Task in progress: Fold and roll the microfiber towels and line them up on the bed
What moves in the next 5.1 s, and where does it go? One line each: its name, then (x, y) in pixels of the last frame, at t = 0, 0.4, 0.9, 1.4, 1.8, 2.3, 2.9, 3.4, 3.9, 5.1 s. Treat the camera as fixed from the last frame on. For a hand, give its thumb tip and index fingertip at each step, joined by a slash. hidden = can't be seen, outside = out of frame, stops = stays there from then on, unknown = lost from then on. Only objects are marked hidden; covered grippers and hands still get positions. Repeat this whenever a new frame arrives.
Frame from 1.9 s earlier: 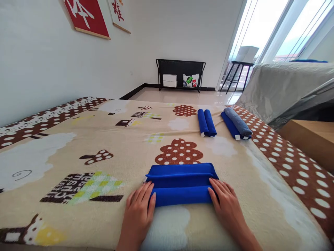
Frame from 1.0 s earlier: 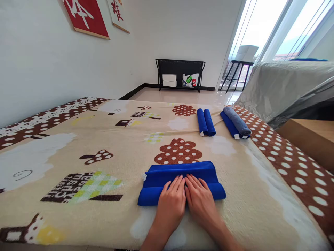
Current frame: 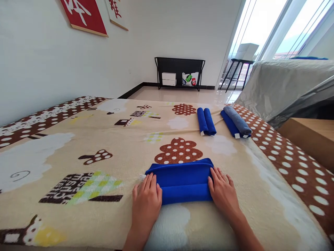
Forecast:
blue microfiber towel with white tag: (182, 183) (182, 182) (182, 180) (182, 180) (181, 182) (182, 181) (182, 180) (182, 180) (181, 176) (182, 172)
left hand: (158, 186)/(159, 175) (172, 181)/(172, 170) (176, 178)/(179, 167) (169, 174)/(171, 162) (156, 168)/(158, 165) (154, 160)/(152, 162) (167, 171)/(173, 160) (152, 204)/(165, 189) (160, 191)/(167, 186) (155, 190)/(166, 175)
right hand: (210, 179)/(209, 169) (199, 178)/(196, 167) (190, 178)/(186, 166) (191, 175)/(188, 164) (204, 165)/(202, 159) (207, 158)/(210, 160) (193, 173)/(187, 160) (218, 193)/(209, 179) (210, 187)/(203, 185) (212, 185)/(201, 174)

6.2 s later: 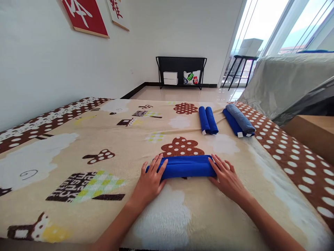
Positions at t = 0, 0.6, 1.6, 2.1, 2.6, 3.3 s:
blue microfiber towel with white tag: (185, 167) (181, 159) (181, 157) (199, 170) (222, 199) (234, 154)
left hand: (163, 178)/(167, 164) (181, 167)/(184, 153) (157, 162)/(159, 154) (193, 212)/(190, 191) (198, 218)/(196, 189) (196, 220)/(199, 195)
right hand: (212, 175)/(209, 161) (188, 166)/(183, 153) (208, 160)/(204, 152) (186, 166)/(191, 140) (215, 182)/(216, 154) (240, 129)/(238, 120)

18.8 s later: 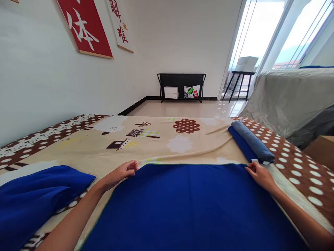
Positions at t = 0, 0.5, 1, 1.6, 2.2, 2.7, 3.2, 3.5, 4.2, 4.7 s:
blue microfiber towel with green trim: (190, 208) (191, 207) (190, 204) (188, 199) (189, 204) stops
left hand: (135, 174)/(137, 171) (142, 177)/(147, 173) (132, 163)/(126, 166) (129, 158)/(127, 160) (150, 167)/(154, 159) (160, 172)/(158, 163) (176, 169)/(174, 161) (188, 175)/(186, 166) (177, 173)/(175, 164) (133, 190)/(134, 176)
right hand: (246, 167)/(249, 169) (248, 167)/(250, 168) (248, 166)/(251, 166) (244, 161)/(247, 160) (230, 168)/(225, 164) (216, 171)/(215, 163) (197, 171)/(198, 163) (187, 174)/(189, 165) (197, 176)/(198, 166) (244, 184)/(240, 174)

